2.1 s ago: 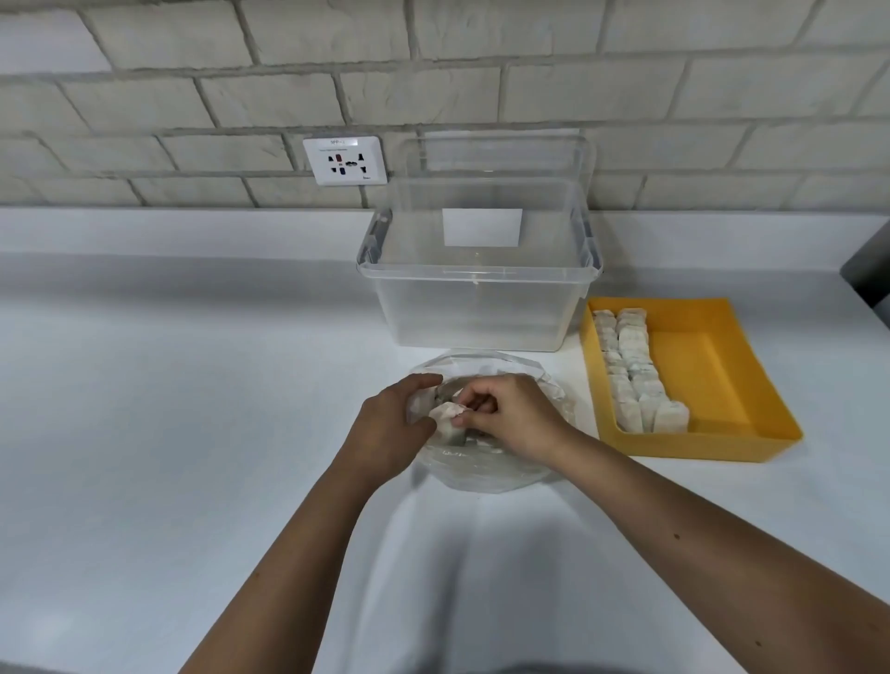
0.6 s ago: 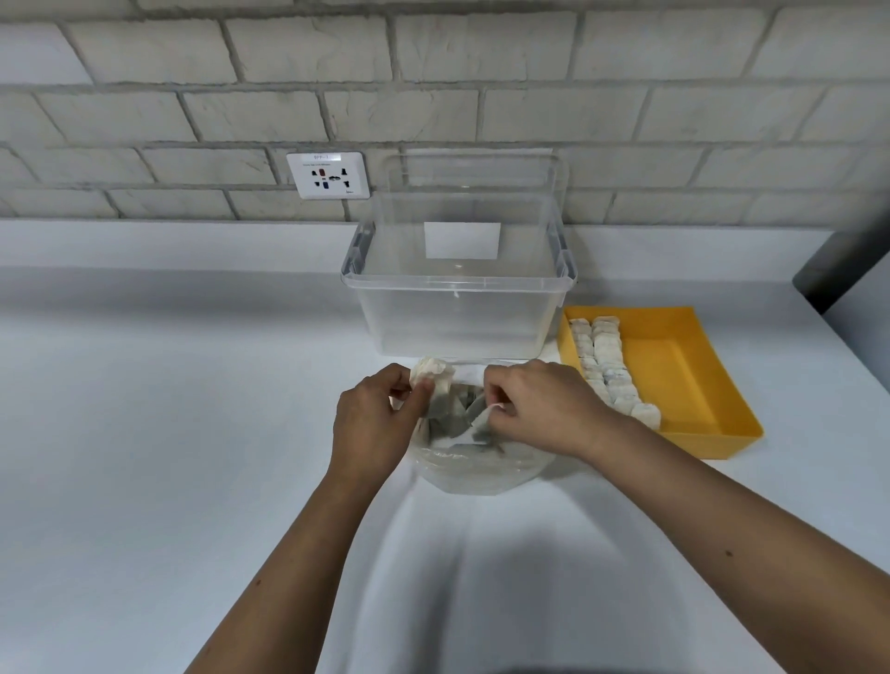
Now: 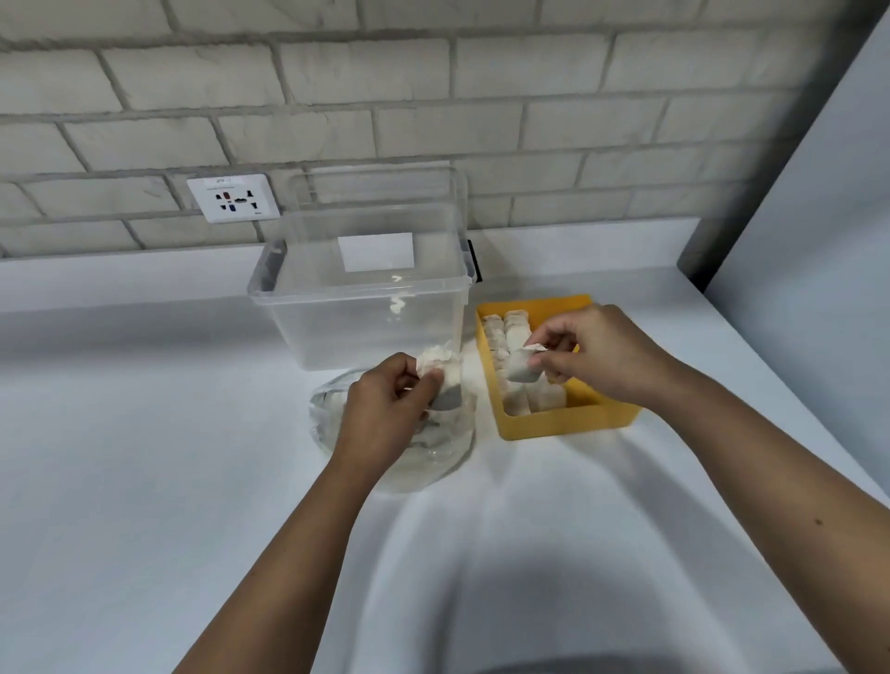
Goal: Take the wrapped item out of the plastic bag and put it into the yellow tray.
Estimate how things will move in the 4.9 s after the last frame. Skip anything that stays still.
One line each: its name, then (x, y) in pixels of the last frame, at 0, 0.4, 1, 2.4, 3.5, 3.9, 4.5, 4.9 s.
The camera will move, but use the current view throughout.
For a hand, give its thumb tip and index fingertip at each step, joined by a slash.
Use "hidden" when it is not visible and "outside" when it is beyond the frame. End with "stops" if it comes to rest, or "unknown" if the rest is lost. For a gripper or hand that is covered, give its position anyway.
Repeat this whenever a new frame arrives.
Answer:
white tea bag: (523, 366) (564, 391) (549, 400) hidden (554, 394) stops
bunch of white tea bags: (441, 378) (495, 366) (490, 367) (525, 360) (526, 356) (509, 352) (505, 353) (516, 353)
white tea bag: hidden hidden hidden hidden (555, 343) (554, 321) (544, 325) (553, 301)
left hand: (434, 372)/(420, 396) (491, 360)/(486, 374) (484, 361)/(483, 371) (518, 357)/(513, 367) (516, 347)/(532, 352) (503, 344)/(514, 352) (501, 346)/(511, 349) (516, 345)/(520, 349)
right hand: (532, 362)/(528, 355) (561, 384)/(558, 382) (552, 406)/(554, 389) (529, 358)/(543, 348) (560, 340)/(563, 344) (561, 312)/(563, 314) (545, 313)/(552, 319) (526, 348)/(536, 343)

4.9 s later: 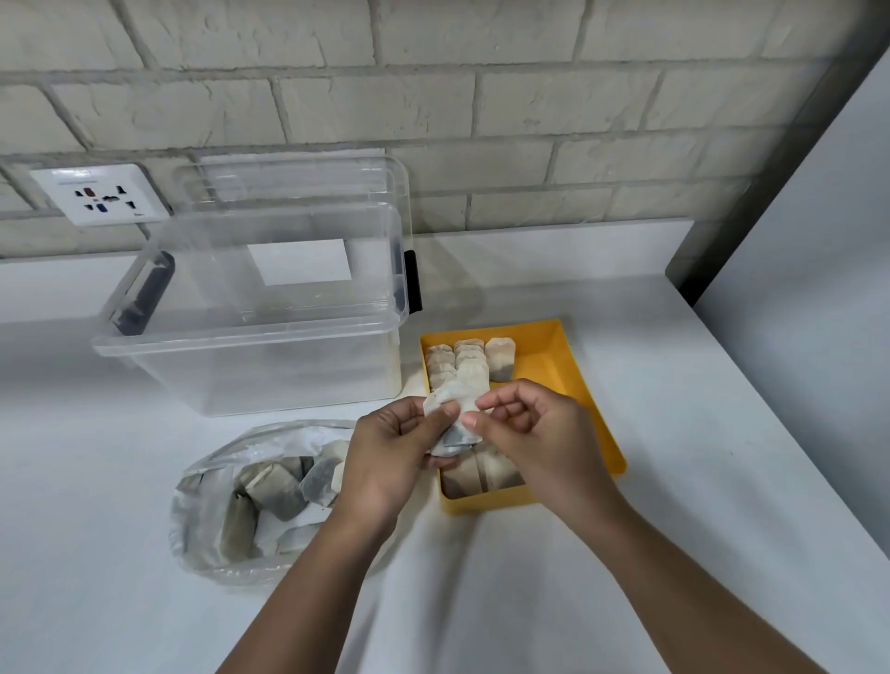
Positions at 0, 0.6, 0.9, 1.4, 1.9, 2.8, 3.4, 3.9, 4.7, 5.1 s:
bunch of white tea bags: (453, 418) (464, 427) (456, 426) (451, 424) (456, 422) (454, 430) (496, 380) (511, 385) stops
white tea bag: hidden (505, 391) (512, 376) (502, 366) (505, 363) hidden hidden hidden hidden hidden
white tea bag: hidden hidden hidden hidden (476, 408) (506, 372) (507, 365) (509, 359) hidden hidden
left hand: (455, 407)/(461, 410) (463, 411)/(470, 414) (453, 411)/(461, 412) (447, 412)/(456, 416) (457, 405)/(470, 409) (461, 411)/(453, 419) (473, 374)/(472, 380) (438, 407)/(429, 393) (265, 413)/(271, 398) (254, 505)/(266, 486)
right hand: (465, 415)/(479, 405) (523, 384)/(531, 390) (522, 363)/(528, 365) (509, 349)/(516, 351) (480, 412)/(480, 408) (509, 362)/(522, 371) (511, 374)/(520, 372) (519, 375)/(528, 384) (392, 434)/(393, 426) (318, 479)/(306, 474)

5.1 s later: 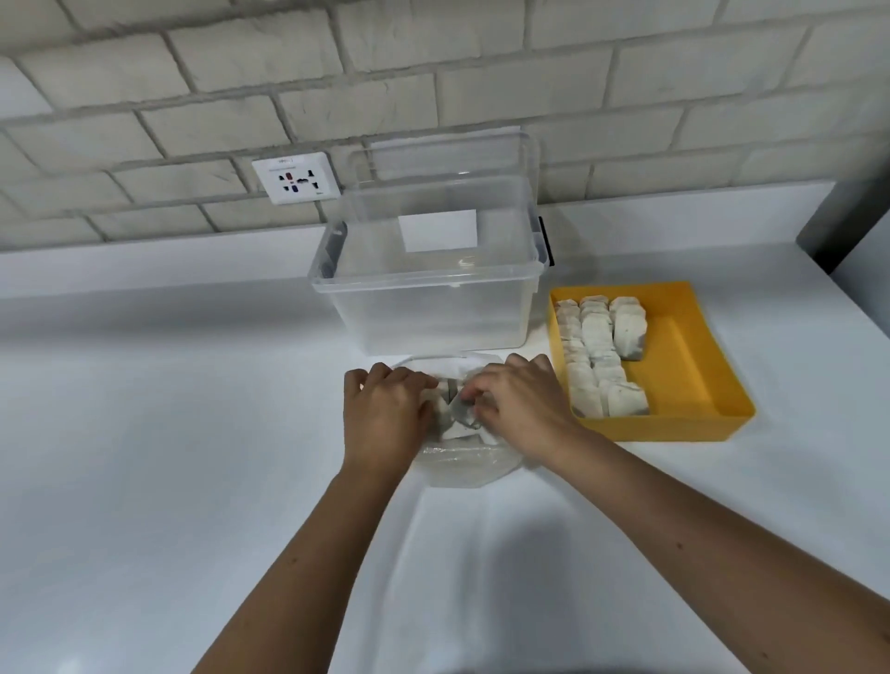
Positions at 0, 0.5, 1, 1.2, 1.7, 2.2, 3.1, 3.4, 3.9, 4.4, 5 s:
bunch of white tea bags: hidden (435, 412) (434, 409) (436, 392) (434, 379) (379, 380) (375, 381) (410, 383) (409, 387) (408, 394) (420, 383)
white tea bag: hidden hidden hidden hidden hidden hidden (437, 413) (432, 384) (414, 388) hidden hidden
white tea bag: hidden hidden hidden hidden hidden hidden hidden hidden hidden (451, 433) (428, 384)
left hand: (419, 414)/(427, 400) (421, 402)/(409, 410) (421, 407)/(417, 408) (422, 399)/(415, 401) (404, 364)/(419, 368) (369, 368)/(376, 364) (358, 373)/(373, 368) (409, 373)/(422, 370) (396, 384)/(403, 395) (393, 390)/(398, 401) (400, 375)/(419, 380)
right hand: (470, 397)/(458, 393) (445, 384)/(437, 375) (440, 387)/(417, 374) (440, 384)/(443, 378) (440, 374)/(450, 378) (423, 407)/(411, 403) (439, 411)/(447, 404) (441, 387)/(446, 384) (438, 403)/(443, 404) (452, 435)/(461, 426) (430, 379)/(444, 381)

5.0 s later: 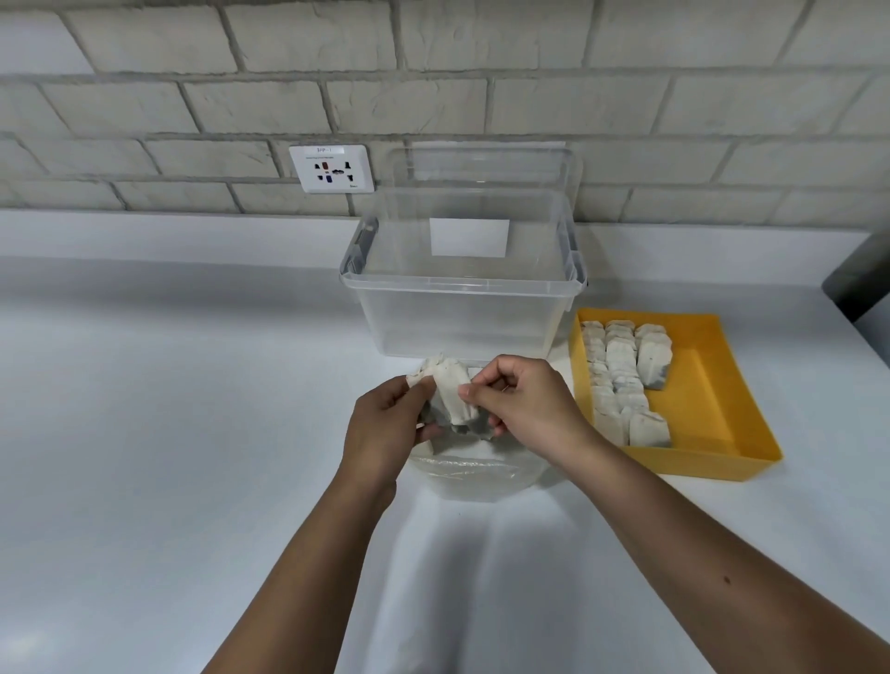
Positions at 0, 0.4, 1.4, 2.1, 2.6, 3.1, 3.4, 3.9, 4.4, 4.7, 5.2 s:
bunch of white tea bags: (448, 392) (441, 389) (459, 391) (601, 390) (609, 372) (612, 379) (617, 382) (628, 384) (618, 396) stops
white tea bag: hidden hidden (475, 378) (645, 358) (710, 356) (655, 380) (648, 374) (654, 369) (660, 363) hidden hidden
white tea bag: hidden hidden hidden hidden hidden hidden hidden (643, 384) (679, 406) (656, 385) (665, 372)
left hand: (428, 382)/(446, 388) (434, 389)/(443, 381) (448, 391)/(467, 393) (587, 380)/(601, 380) (595, 360)/(612, 362) (600, 369)/(614, 373) (606, 368)/(615, 376) (624, 366)/(633, 375) (613, 378)/(621, 384) stops
right hand: (459, 389)/(472, 393) (469, 374)/(476, 385) (474, 399)/(476, 392) (658, 362)/(665, 353) (715, 351)/(720, 348) (661, 363)/(667, 365) (652, 356)/(661, 357) (641, 366)/(655, 364) (679, 394)/(689, 392) (661, 371)/(665, 369) (662, 357)/(669, 352)

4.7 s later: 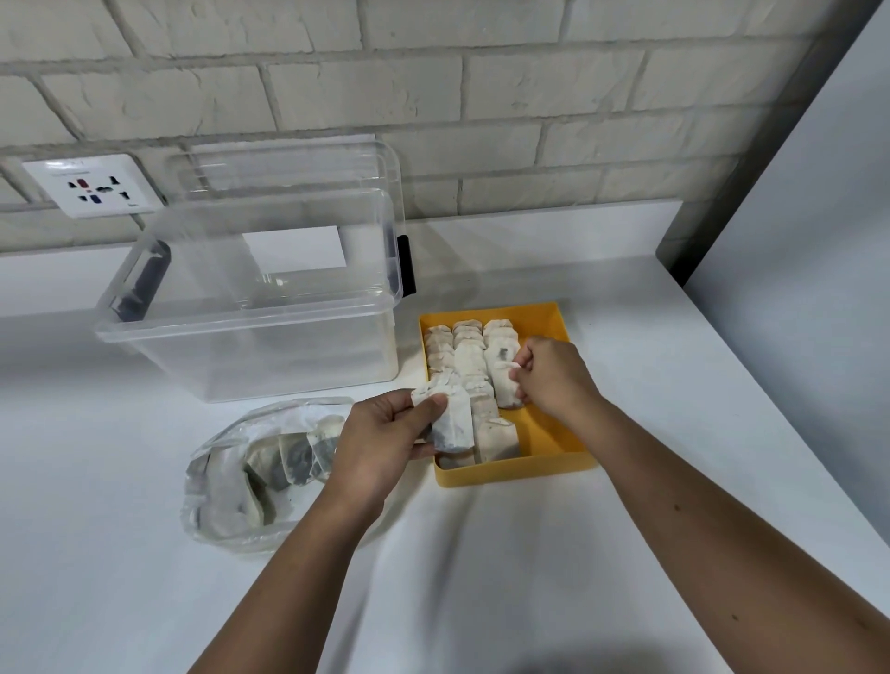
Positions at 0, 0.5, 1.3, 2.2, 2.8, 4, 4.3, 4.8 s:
bunch of white tea bags: (448, 416) (450, 417) (443, 406) (439, 415) (431, 415) (475, 389) (527, 393) (513, 398)
white tea bag: hidden hidden hidden hidden (539, 374) (511, 392) (505, 396) hidden
left hand: (440, 399)/(449, 402) (444, 399)/(450, 401) (428, 387)/(440, 394) (429, 399)/(439, 408) (427, 393)/(440, 393) (470, 374)/(470, 377) (433, 387)/(433, 387) (431, 402)/(428, 386)
right hand: (512, 368)/(514, 366) (495, 360)/(504, 352) (529, 365)/(534, 369) (506, 364)/(525, 348) (535, 363)/(548, 368) (482, 388)/(495, 381) (536, 388)/(542, 394) (517, 394)/(526, 398)

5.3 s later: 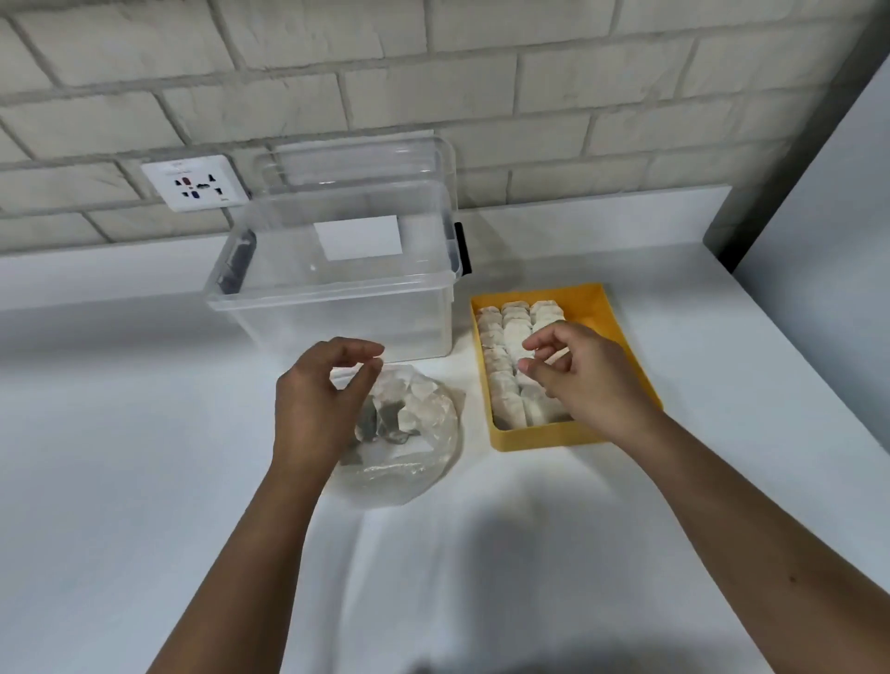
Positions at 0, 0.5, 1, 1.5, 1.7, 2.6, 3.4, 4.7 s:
white tea bag: hidden hidden hidden (369, 435) (364, 431) (323, 397) (308, 416) (274, 396)
white tea bag: hidden hidden hidden hidden hidden (353, 441) (339, 431) (295, 405)
white tea bag: hidden hidden hidden hidden hidden (334, 468) (334, 468) (352, 437)
left hand: (375, 363)/(380, 353) (312, 450)/(312, 398) (279, 456)/(299, 387) (308, 457)/(306, 399) (314, 440)/(310, 401) (289, 383)/(301, 382) (304, 394)/(315, 386) (274, 385)/(279, 399)
right hand: (519, 360)/(525, 345) (368, 430)/(352, 417) (348, 429)/(303, 389) (372, 423)/(355, 411) (375, 404)/(358, 398) (355, 400)/(356, 381) (333, 423)/(331, 413) (356, 446)/(363, 431)

